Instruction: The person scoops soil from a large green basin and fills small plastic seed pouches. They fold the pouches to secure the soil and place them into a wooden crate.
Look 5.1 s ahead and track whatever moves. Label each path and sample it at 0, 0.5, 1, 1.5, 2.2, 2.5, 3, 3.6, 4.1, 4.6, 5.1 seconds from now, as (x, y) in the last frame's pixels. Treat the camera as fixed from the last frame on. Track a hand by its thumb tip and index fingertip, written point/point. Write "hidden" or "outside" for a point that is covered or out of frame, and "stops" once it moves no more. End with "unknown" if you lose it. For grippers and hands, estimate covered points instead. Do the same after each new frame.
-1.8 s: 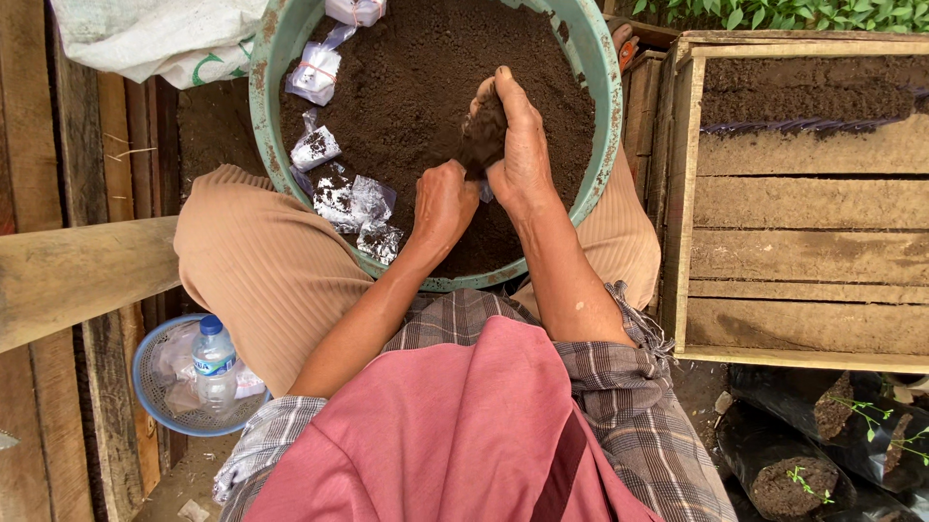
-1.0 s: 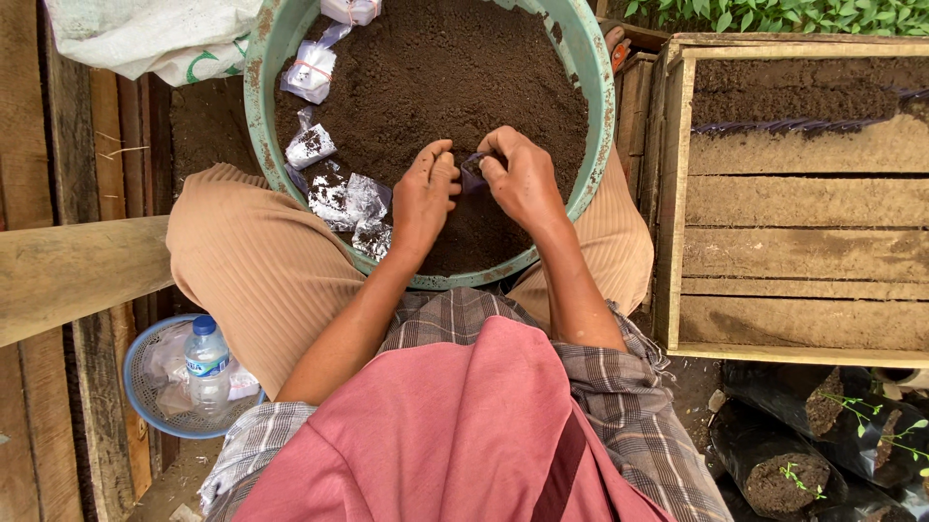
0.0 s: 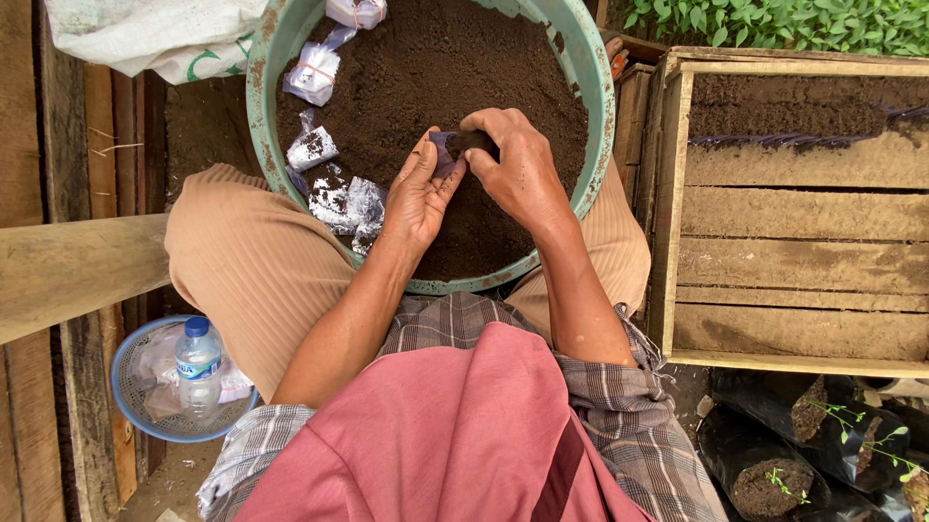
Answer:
small purple plastic seed pouch: (450, 151) (440, 154) (457, 165) (453, 164) (892, 138) (876, 131) hidden hidden hidden hidden hidden
small purple plastic seed pouch: hidden hidden hidden hidden (351, 205) (349, 179) (419, 143) (470, 155) (462, 160) (468, 173) (468, 165)
small translucent purple seed pouch: hidden hidden hidden hidden hidden hidden hidden hidden (390, 169) (373, 175) (373, 175)
left hand: (429, 146)/(434, 131) (425, 146)/(425, 130) (450, 162)/(451, 145) (453, 181)/(453, 163) (346, 191)/(339, 185) (336, 170)/(329, 163) (405, 139)/(401, 131) (460, 147)/(464, 137) (409, 165)/(395, 143) (466, 155)/(468, 157) (460, 154)/(456, 142)
right hand: (471, 151)/(463, 124) (458, 191)/(465, 151) (471, 147)/(464, 131) (444, 159)/(454, 137) (878, 145)/(889, 128) (876, 142)/(878, 143) (863, 92)/(883, 86) (493, 150)/(483, 150) (467, 164)/(483, 188) (488, 168)/(480, 174) (482, 163)/(489, 187)

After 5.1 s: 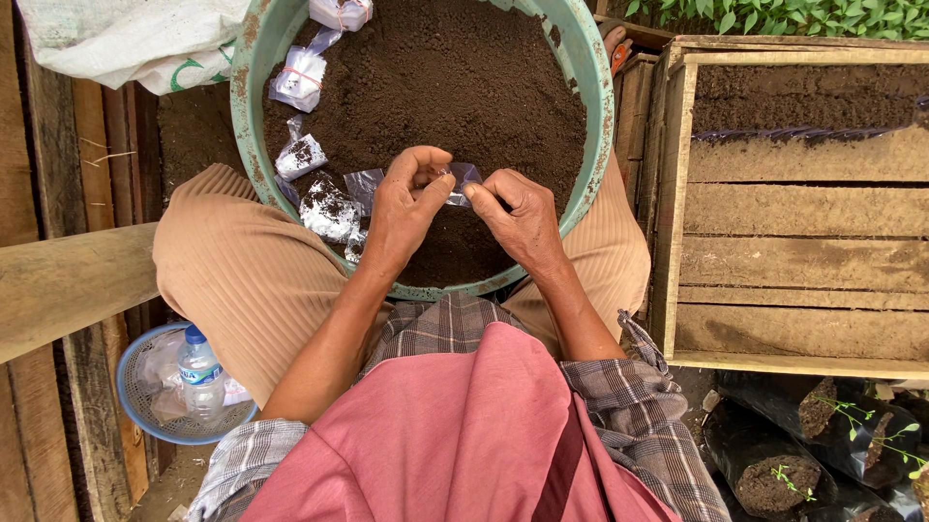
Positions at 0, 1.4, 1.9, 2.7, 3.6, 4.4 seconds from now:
small purple plastic seed pouch: (459, 183) (462, 175) (460, 166) (455, 171) (451, 159) (464, 163)
left hand: (449, 172)/(447, 158) (452, 168)/(453, 177) (453, 159)/(456, 174) (445, 160)/(426, 183) (438, 170)/(441, 146) (448, 160)/(449, 136)
right hand: (472, 181)/(480, 205) (469, 133)/(486, 128) (518, 76)/(510, 85) (490, 55)/(470, 54) (466, 159)/(471, 156) (462, 164)/(463, 142)

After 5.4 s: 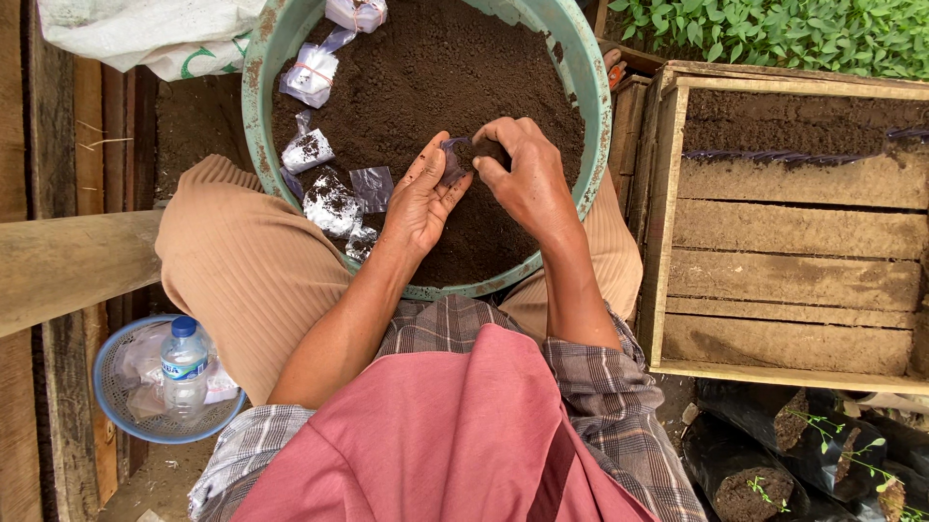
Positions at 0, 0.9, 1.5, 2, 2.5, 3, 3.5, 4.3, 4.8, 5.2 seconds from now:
small purple plastic seed pouch: (454, 160) (442, 159) (459, 164) (524, 161) (869, 177) (881, 146) hidden hidden hidden hidden
small translucent purple seed pouch: (372, 188) (372, 188) (372, 188) (362, 187) (353, 186) (370, 142) (482, 133) (450, 162) (370, 129) (389, 137)
left hand: (440, 153)/(443, 137) (430, 149)/(434, 134) (448, 162)/(451, 148) (399, 163)/(412, 132) (350, 183)/(339, 177) (372, 145)/(350, 113) (469, 133)/(471, 131) (455, 177)/(451, 173) (363, 135)/(365, 132) (384, 135)/(384, 132)
right hand: (480, 160)/(476, 140) (481, 166)/(477, 150) (480, 155)/(472, 135) (511, 168)/(517, 149) (861, 187)/(873, 169) (881, 166)/(873, 158) (765, 96)/(763, 81) (462, 183)/(476, 191) (389, 135)/(389, 138) (422, 149)/(426, 133)

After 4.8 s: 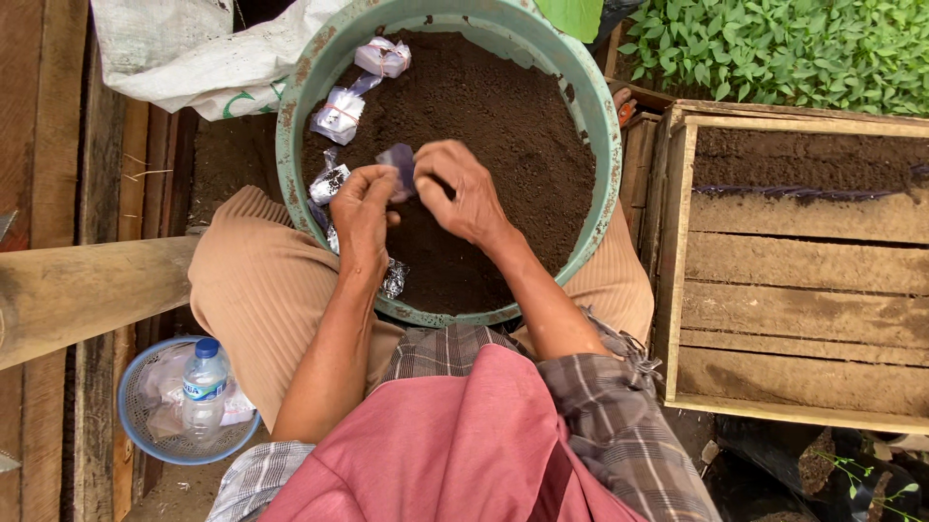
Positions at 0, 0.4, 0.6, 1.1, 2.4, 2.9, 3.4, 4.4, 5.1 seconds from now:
small translucent purple seed pouch: (398, 171) (414, 177) (437, 190) (489, 214) (489, 206) (488, 199) (471, 191) (460, 199) (467, 193)
left hand: (391, 175)/(392, 173) (410, 175)/(409, 171) (433, 185)/(436, 186) (478, 206)/(478, 205) (477, 205)/(469, 175) (473, 198)/(473, 178) (454, 186)/(455, 164) (444, 185)/(445, 167) (451, 185)/(453, 168)
right hand: (416, 176)/(415, 179) (444, 186)/(447, 171) (527, 163)/(520, 158) (523, 172)/(523, 174) (503, 202)/(504, 198) (489, 196)/(492, 181) (474, 224)/(478, 195) (498, 195)/(485, 164) (486, 199)/(480, 174)

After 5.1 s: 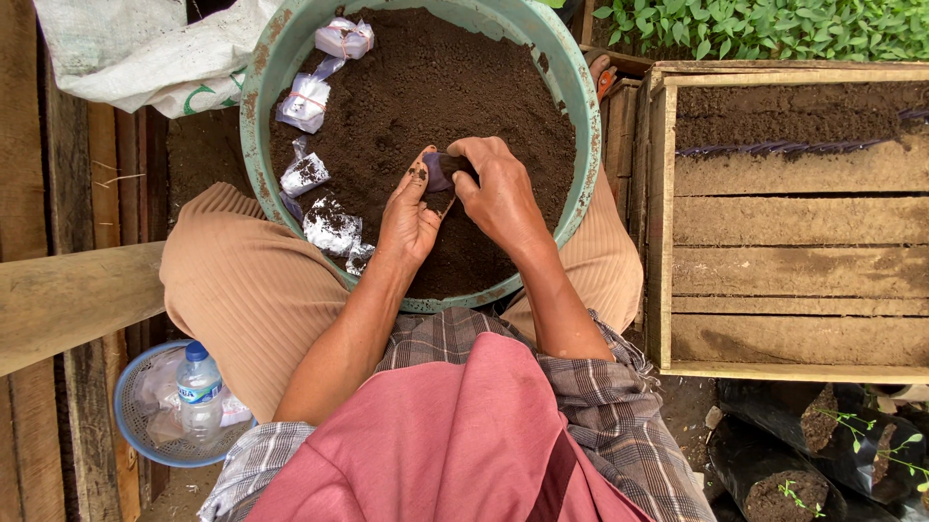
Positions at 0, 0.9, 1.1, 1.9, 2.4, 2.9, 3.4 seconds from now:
small translucent purple seed pouch: (440, 171) (518, 178) (632, 170) (897, 130) hidden hidden hidden
small shiny purple seed pouch: hidden hidden hidden hidden (340, 234) (466, 227) (456, 203)
left hand: (426, 166)/(428, 149) (374, 195)/(374, 166) (346, 228)/(327, 203) (295, 262)/(288, 246) (331, 215)/(322, 211) (464, 207)/(464, 204) (440, 201)/(440, 196)
right hand: (459, 176)/(451, 150) (511, 175)/(515, 158) (623, 165)/(630, 151) (890, 141)/(900, 127) (892, 131)/(906, 126) (480, 223)/(470, 196) (474, 213)/(467, 193)

